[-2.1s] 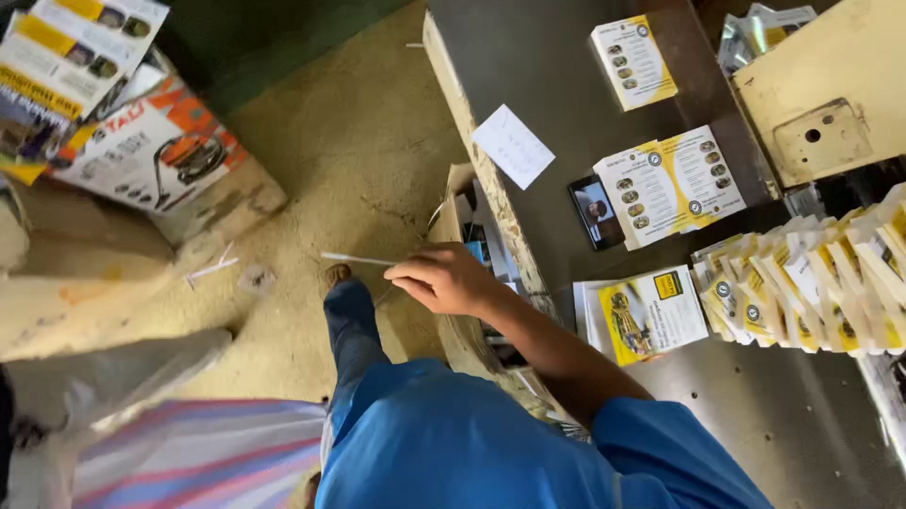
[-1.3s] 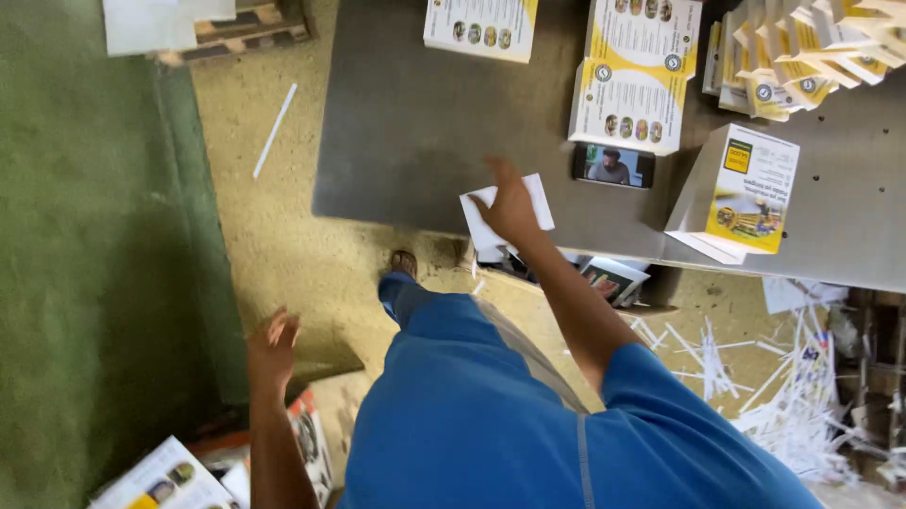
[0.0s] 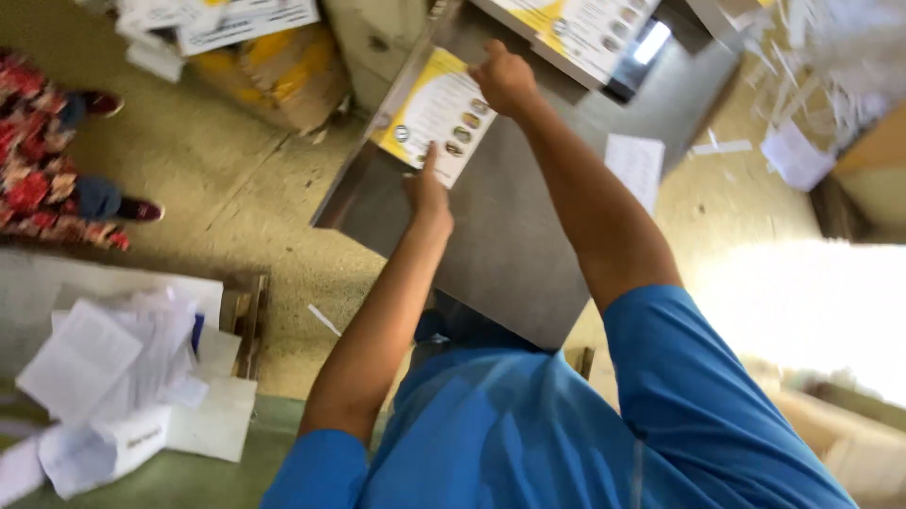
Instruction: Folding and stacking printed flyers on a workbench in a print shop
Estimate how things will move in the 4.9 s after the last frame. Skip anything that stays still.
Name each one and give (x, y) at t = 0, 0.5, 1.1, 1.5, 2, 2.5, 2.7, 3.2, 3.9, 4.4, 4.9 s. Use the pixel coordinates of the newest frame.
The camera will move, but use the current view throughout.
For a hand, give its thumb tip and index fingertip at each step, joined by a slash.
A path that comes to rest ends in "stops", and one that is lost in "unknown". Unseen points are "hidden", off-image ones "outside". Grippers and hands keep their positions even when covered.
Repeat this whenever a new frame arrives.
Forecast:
stack of yellow and white flyers: (595, 28) (595, 28) (595, 28) (595, 28) (590, 40) (581, 24) (583, 24) (587, 104) (506, 158) (507, 164) (507, 155)
left hand: (433, 148)/(427, 150) (410, 256)/(411, 245) (513, 87)/(526, 49) (534, 40)/(544, 36) (542, 15)/(540, 20) (510, 28)/(530, 23) (511, 31)/(537, 16) (453, 129)/(465, 104) (453, 114)/(461, 105) (452, 108)/(463, 98) (459, 109)/(465, 106)
right hand: (472, 66)/(490, 50) (468, 147)/(467, 158) (607, 68)/(605, 82) (621, 38)/(629, 48) (619, 33)/(623, 44) (616, 12)/(621, 15) (607, 16)/(619, 13) (598, 118)/(616, 110) (515, 171)/(534, 166) (516, 173)/(531, 170) (524, 162)/(520, 163)

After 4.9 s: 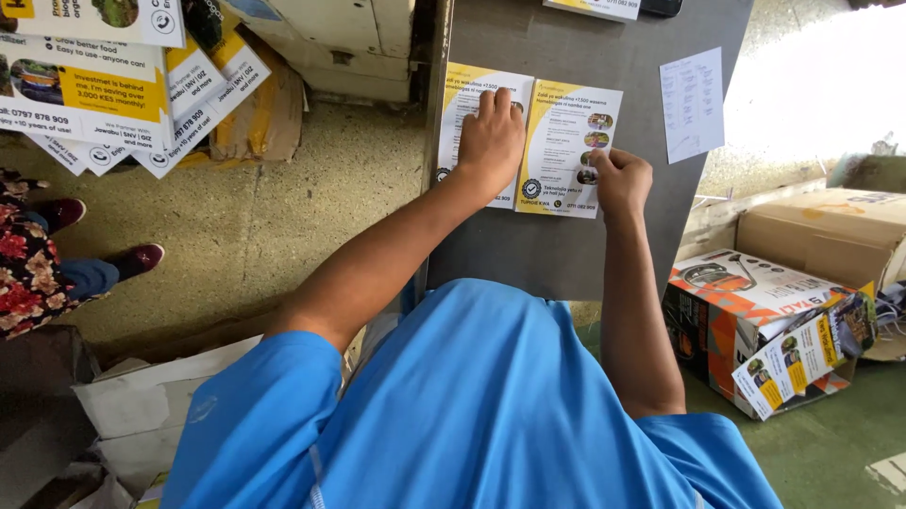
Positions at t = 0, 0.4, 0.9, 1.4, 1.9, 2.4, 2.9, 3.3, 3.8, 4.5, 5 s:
stack of yellow and white flyers: (568, 148) (566, 148) (567, 147) (564, 147) (570, 149) (566, 151) (570, 153) (575, 151) (578, 112) (572, 150) (557, 197)
thin stack of yellow and white flyers: hidden hidden hidden (572, 145) (571, 147) (569, 145) (569, 147) (573, 147) (596, 168) (660, 200) (660, 200)
left hand: (506, 129)/(510, 119) (508, 105)/(519, 117) (506, 103)/(515, 110) (504, 118)/(512, 116) (503, 135)/(505, 118) (534, 143)/(510, 122) (511, 129)/(506, 116) (574, 115)/(568, 147) (581, 171)/(576, 158) (569, 188)/(570, 166) (520, 303)/(513, 309)
right hand: (595, 155)/(588, 155) (591, 146)/(610, 146) (522, 144)/(552, 146) (582, 152)/(588, 167) (587, 156)/(587, 170) (586, 156)/(586, 168) (587, 157)/(596, 175) (585, 156)/(589, 167) (634, 187)/(647, 169) (635, 129)/(660, 93) (580, 176)/(583, 122)

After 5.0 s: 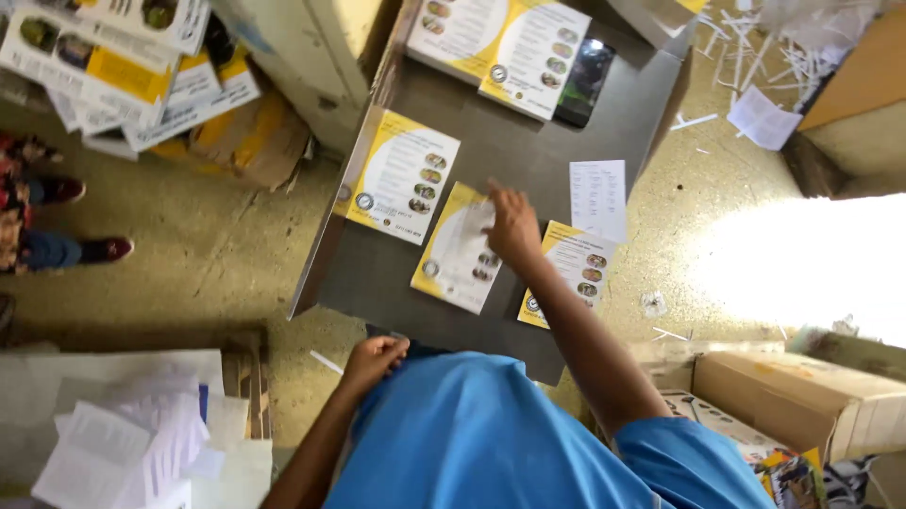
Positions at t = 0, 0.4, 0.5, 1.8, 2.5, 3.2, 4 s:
stack of yellow and white flyers: (462, 247) (451, 330) (450, 332) (559, 28) outside hidden hidden
stack of yellow and white flyers: (535, 57) (535, 57) (535, 57) (535, 57) (535, 57) (535, 57) (516, 90)
left hand: (407, 341)/(403, 350) (424, 365)/(424, 349) (425, 366)/(425, 348) (454, 159)/(449, 111) (352, 200)/(366, 184) (386, 221)/(407, 205) (416, 213)/(418, 192)
right hand: (486, 235)/(488, 184) (462, 312)/(453, 266) (461, 313)/(452, 268) (565, 121)/(579, 96) outside unknown

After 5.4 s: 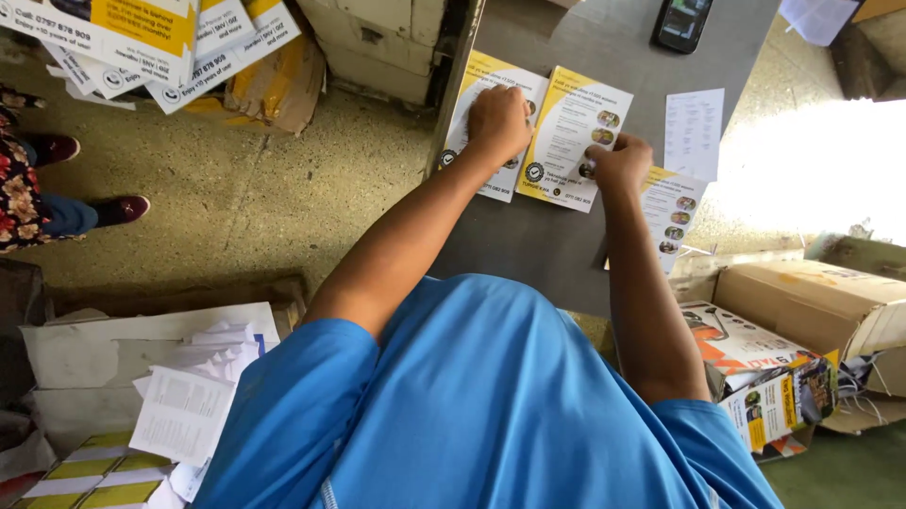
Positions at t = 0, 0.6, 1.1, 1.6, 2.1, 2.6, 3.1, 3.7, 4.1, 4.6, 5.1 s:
stack of yellow and white flyers: (573, 139) (566, 128) (563, 121) (572, 129) (576, 133) stops
thin bunch of yellow and white flyers: hidden hidden (575, 129) (572, 129) (567, 126) (570, 126) (569, 130) (570, 128) (568, 129) (729, 197) (638, 233)
left hand: (522, 126)/(522, 116) (516, 104)/(519, 102) (520, 93)/(529, 97) (523, 109)/(523, 92) (524, 84)/(524, 96) (527, 120)/(522, 97) (521, 110)/(518, 89) (528, 116)/(520, 90) (532, 104)/(523, 88) (534, 118)/(519, 85) (524, 119)/(520, 96)
right hand: (590, 153)/(597, 143) (529, 139)/(567, 140) (567, 138)/(571, 152) (578, 141)/(580, 156) (575, 139)/(579, 154) (575, 140)/(578, 154) (575, 142)/(580, 158) (573, 141)/(575, 153) (569, 146)/(581, 148) (773, 219)/(777, 227) (621, 196)/(646, 192)

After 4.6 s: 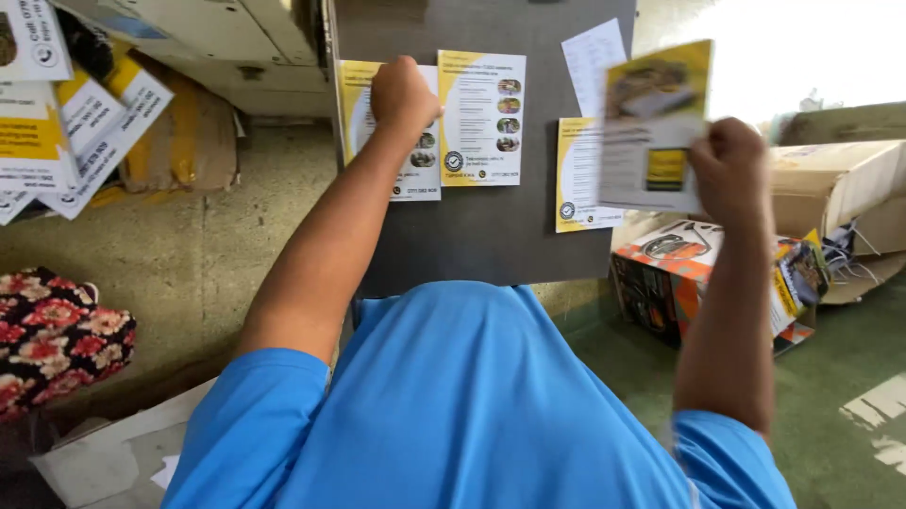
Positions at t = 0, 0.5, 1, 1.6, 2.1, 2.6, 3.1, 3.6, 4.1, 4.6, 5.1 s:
stack of yellow and white flyers: (481, 119) (481, 119) (479, 147) (472, 261) (480, 273) (478, 273) (503, 210) outside hidden outside outside
thin bunch of yellow and white flyers: (654, 127) (581, 187) (579, 178) stops
left hand: (439, 110)/(413, 83) (429, 114)/(417, 93) (476, 236)/(463, 253) (466, 292)/(456, 292) (457, 321)/(452, 316) (458, 312)/(453, 298) (472, 260)/(464, 242) (576, 73)/(552, 15) (482, 182)/(473, 139) (470, 186)/(461, 148) (478, 225)/(476, 186)
right hand: (695, 142)/(700, 149) (548, 161)/(571, 149) (480, 140)/(472, 65) (486, 256)/(493, 193) (516, 255)/(515, 234) (513, 243)/(511, 225) (613, 163)/(555, 171) outside unknown

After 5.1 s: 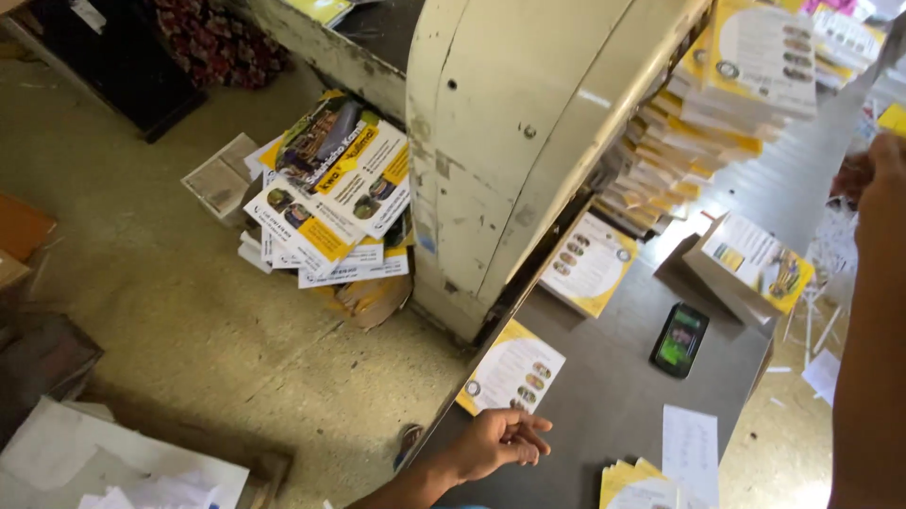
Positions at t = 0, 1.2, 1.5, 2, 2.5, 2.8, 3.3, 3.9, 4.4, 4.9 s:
thin stack of yellow and white flyers: (644, 488) outside outside outside outside outside outside (576, 426) (571, 418) (569, 421)
left hand: (534, 457)/(548, 430) outside/(626, 485) outside/(609, 504) (619, 508)/(624, 497) (597, 497)/(603, 483) outside/(597, 481) (604, 503)/(606, 478) (549, 383)/(547, 378) (540, 383)/(543, 374) (533, 385)/(546, 377)
right hand: (876, 142)/(857, 163) outside outside outside outside outside/(642, 484) outside (588, 449)/(589, 449) (583, 448)/(601, 453) (596, 312)/(596, 313)

